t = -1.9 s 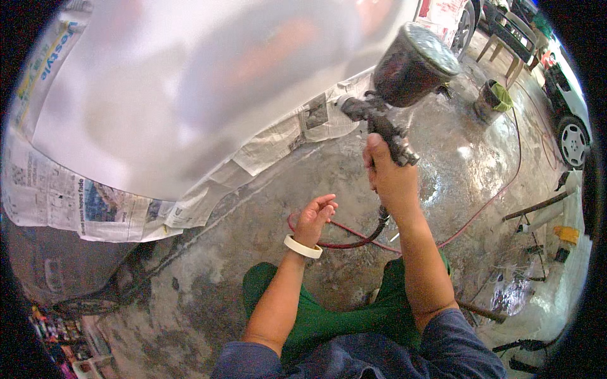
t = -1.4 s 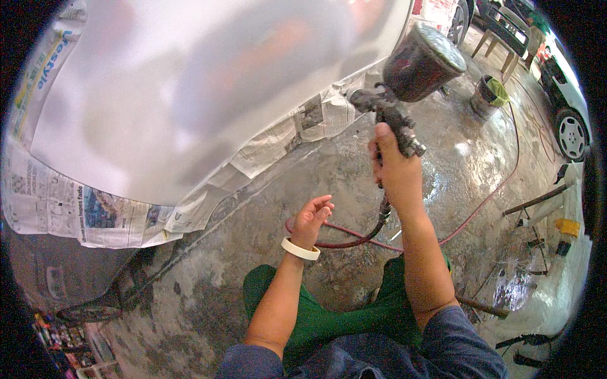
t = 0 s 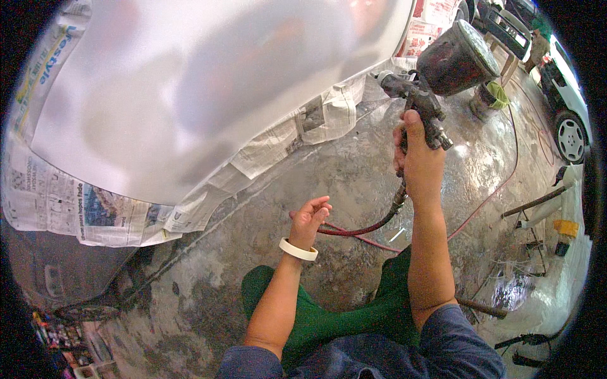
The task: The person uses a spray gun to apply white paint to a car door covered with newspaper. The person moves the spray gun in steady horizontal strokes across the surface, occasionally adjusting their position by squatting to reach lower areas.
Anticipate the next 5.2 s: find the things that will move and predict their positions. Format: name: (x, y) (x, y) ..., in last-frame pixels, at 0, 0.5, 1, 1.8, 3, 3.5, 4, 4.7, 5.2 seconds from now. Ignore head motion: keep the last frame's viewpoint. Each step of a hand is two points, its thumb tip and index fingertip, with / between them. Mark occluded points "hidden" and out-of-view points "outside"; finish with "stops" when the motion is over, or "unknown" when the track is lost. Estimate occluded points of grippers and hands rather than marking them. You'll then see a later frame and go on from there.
spray gun with paint cup: (424, 93) (381, 99) (340, 117) (427, 89) (288, 177) (257, 196) (271, 186) (428, 102) (415, 104)
red air hose: (356, 232) (347, 236) (342, 246) (345, 229) (314, 267) (304, 270) (314, 271) (360, 210) (361, 203)
left hand: (325, 210)/(327, 199) (323, 209)/(325, 199) (323, 208)/(325, 198) (324, 209)/(325, 200) (324, 228)/(327, 213) (299, 241)/(299, 227) (308, 236)/(311, 226) (323, 224)/(322, 211) (350, 242)/(347, 231)
right hand: (409, 112)/(399, 125) (360, 135)/(366, 135) (328, 165)/(340, 153) (411, 108)/(402, 121) (290, 217)/(292, 194) (262, 231)/(267, 215) (273, 217)/(279, 204) (412, 116)/(409, 119) (400, 116)/(402, 117)

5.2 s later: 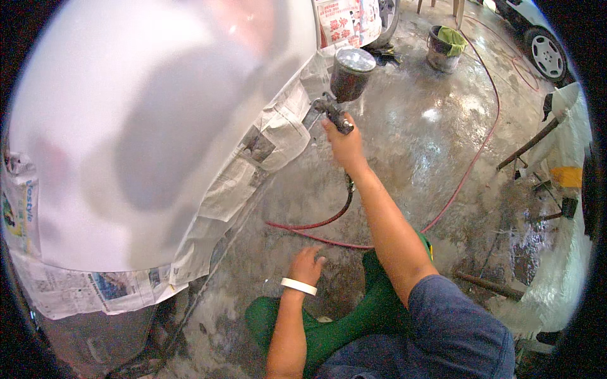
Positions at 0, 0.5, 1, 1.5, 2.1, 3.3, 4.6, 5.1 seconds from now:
spray gun with paint cup: (339, 100) (329, 104) (315, 103) (350, 103) (350, 99) (359, 59) (293, 9) outside
red air hose: (311, 226) (326, 221) (326, 217) (335, 207) (326, 206) (339, 209) (320, 201) (306, 167)
left hand: (322, 260)/(318, 248) (359, 247)/(361, 227) (389, 270)/(402, 244) (397, 266)/(400, 247) (390, 266)/(393, 246) (385, 257)/(385, 249) (390, 253)/(388, 249) (393, 253)/(391, 248)
right hand: (324, 123)/(331, 119) (319, 127)/(327, 117) (311, 126)/(315, 118) (342, 127)/(346, 118) (340, 118)/(346, 115) (348, 87)/(360, 86) (294, 58)/(319, 49) outside

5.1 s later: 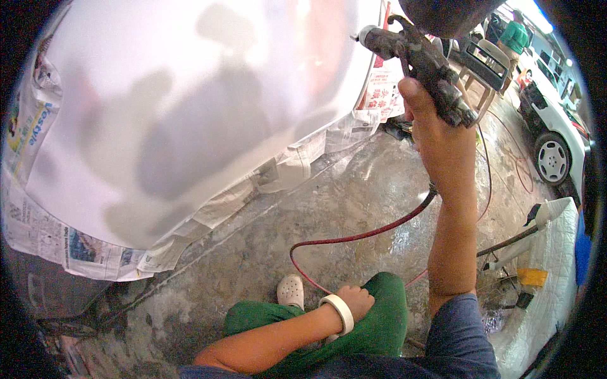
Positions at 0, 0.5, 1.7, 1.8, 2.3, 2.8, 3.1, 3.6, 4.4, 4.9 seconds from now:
spray gun with paint cup: (419, 45) (417, 72) outside hidden hidden hidden hidden hidden hidden hidden
red air hose: (356, 237) (361, 268) hidden hidden hidden hidden hidden hidden hidden hidden
left hand: (365, 308)/(363, 304) (366, 304)/(364, 301) (313, 349)/(307, 335) (260, 322)/(258, 308) (191, 307)/(192, 307) (263, 319)/(264, 322) (260, 335)/(258, 340) (253, 350)/(261, 348) (266, 344)/(268, 343) (265, 347)/(262, 344)
right hand: (397, 84)/(413, 92) (405, 116)/(418, 111) unknown

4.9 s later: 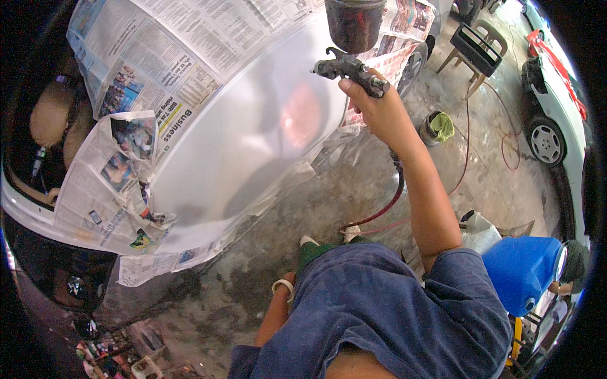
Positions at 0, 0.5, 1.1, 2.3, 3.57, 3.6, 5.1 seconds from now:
spray gun with paint cup: (349, 60) (369, 35) outside (312, 22) outside outside hidden
red air hose: (381, 211) (382, 195) (385, 177) (386, 204) (397, 154) (391, 156) (418, 52)
left hand: (295, 278)/(294, 276) (295, 274)/(296, 273) (297, 276)/(297, 272) (302, 278)/(300, 273) (300, 267)/(296, 262) (299, 263)/(295, 259) (382, 165)/(390, 154)
right hand: (341, 83)/(354, 92) (360, 53)/(370, 61) (343, 6)/(355, 14) (307, 43)/(333, 55) (395, 5)/(397, 10) (393, 6)/(394, 10) unknown

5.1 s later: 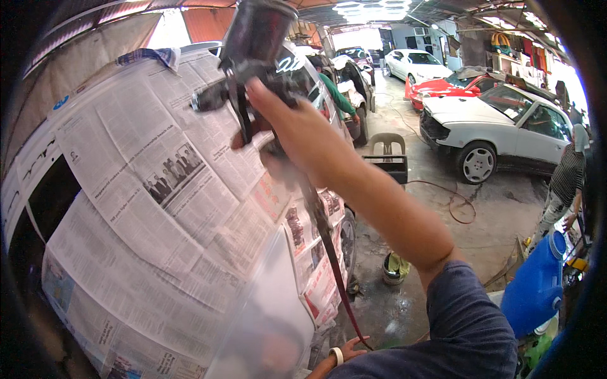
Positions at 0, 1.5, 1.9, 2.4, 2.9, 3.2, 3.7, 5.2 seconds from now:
spray gun with paint cup: (249, 76) (166, 42) (176, 39) (187, 45) (268, 133) (332, 207) (343, 340) (346, 343)
red air hose: (341, 289) (271, 171) (271, 170) (268, 177) (355, 242) (353, 293) outside outside
left hand: (366, 351)/(368, 337) (337, 317)/(341, 310) (338, 315)/(341, 309) (341, 314)/(344, 307) (366, 331)/(368, 327) (364, 325)/(366, 316) (373, 375)/(375, 370) (355, 375)/(359, 372)
right hand: (253, 84)/(241, 114) (135, 25)/(146, 38) (150, 18)/(157, 30) (168, 15)/(170, 26) (246, 111)/(245, 110) (341, 238)/(337, 229) (343, 362)/(344, 348) (340, 358)/(345, 357)

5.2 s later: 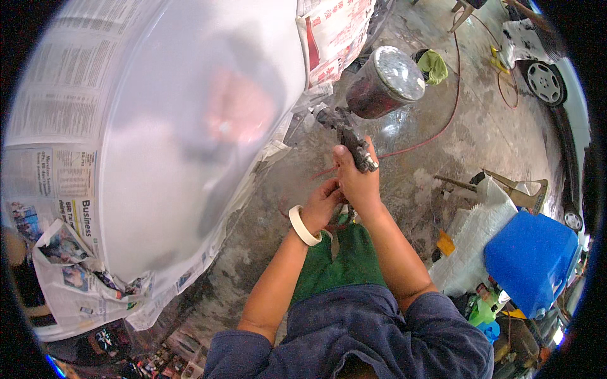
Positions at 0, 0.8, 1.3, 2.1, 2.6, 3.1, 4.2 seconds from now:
spray gun with paint cup: (355, 121) (340, 136) (354, 110) (349, 129) (324, 177) (333, 150) (318, 179)
red air hose: (327, 227) (328, 233) (334, 245) (323, 271) (319, 299) (324, 288) (329, 286)
left hand: (345, 186)/(352, 181) (339, 186)/(344, 185) (332, 212)/(335, 202) (301, 255)/(301, 250) (298, 264)/(299, 260) (301, 269)/(301, 267) (308, 269)/(310, 267)
right hand: (336, 147)/(344, 146) (329, 151)/(334, 156) (338, 133)/(346, 139) (331, 181)/(344, 153) (313, 219)/(330, 198) (324, 196)/(338, 180) (323, 216)/(336, 199)

